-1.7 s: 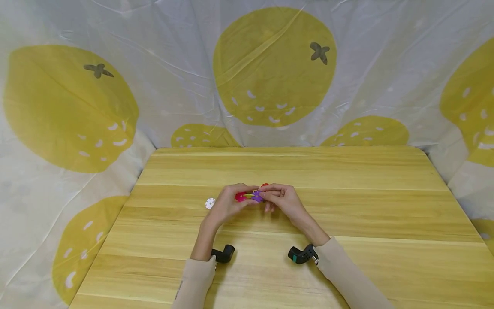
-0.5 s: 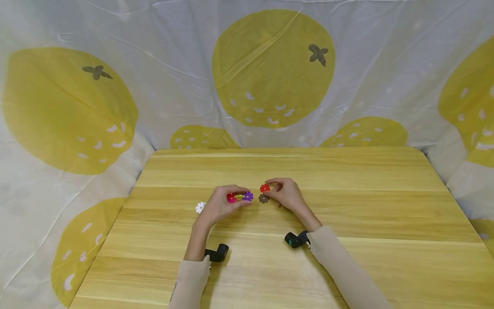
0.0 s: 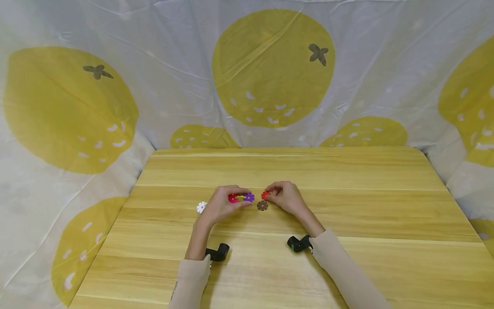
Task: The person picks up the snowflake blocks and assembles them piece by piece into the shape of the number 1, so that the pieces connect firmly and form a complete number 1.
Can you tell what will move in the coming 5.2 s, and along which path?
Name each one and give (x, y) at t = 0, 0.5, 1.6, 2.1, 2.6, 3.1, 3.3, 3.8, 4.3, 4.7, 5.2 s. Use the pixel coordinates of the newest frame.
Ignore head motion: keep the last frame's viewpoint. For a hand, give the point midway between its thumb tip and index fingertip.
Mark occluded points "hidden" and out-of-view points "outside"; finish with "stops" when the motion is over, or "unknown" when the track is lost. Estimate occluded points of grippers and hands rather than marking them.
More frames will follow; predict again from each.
red snowflake block: (266, 195) (268, 198) (258, 195) (257, 196) (256, 196) (256, 197) (255, 198) (255, 199) (254, 198) (254, 196) (256, 195)

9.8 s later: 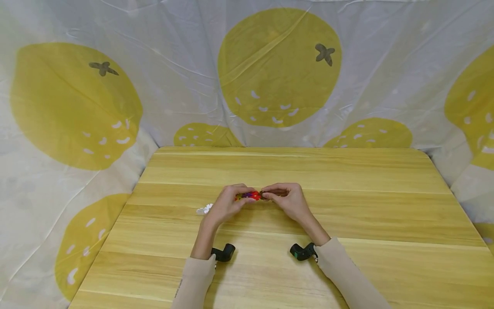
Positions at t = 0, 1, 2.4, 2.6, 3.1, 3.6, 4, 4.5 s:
multicolored snowflake block chain: (238, 197) (237, 196) (247, 194) (249, 192) (254, 189) (258, 188) (262, 189) (266, 190)
red snowflake block: (255, 196) (256, 194) (246, 168) (246, 167) (250, 165) (256, 166) (262, 164) (265, 167)
brown snowflake block: (262, 195) (263, 193) (247, 163) (246, 161) (249, 159) (255, 160) (260, 159) (263, 161)
left hand: (251, 197) (251, 196) (240, 172) (240, 172) (246, 176) (249, 180) (254, 180) (259, 183)
right hand: (258, 194) (259, 191) (244, 203) (246, 198) (251, 190) (255, 189) (258, 189) (262, 190)

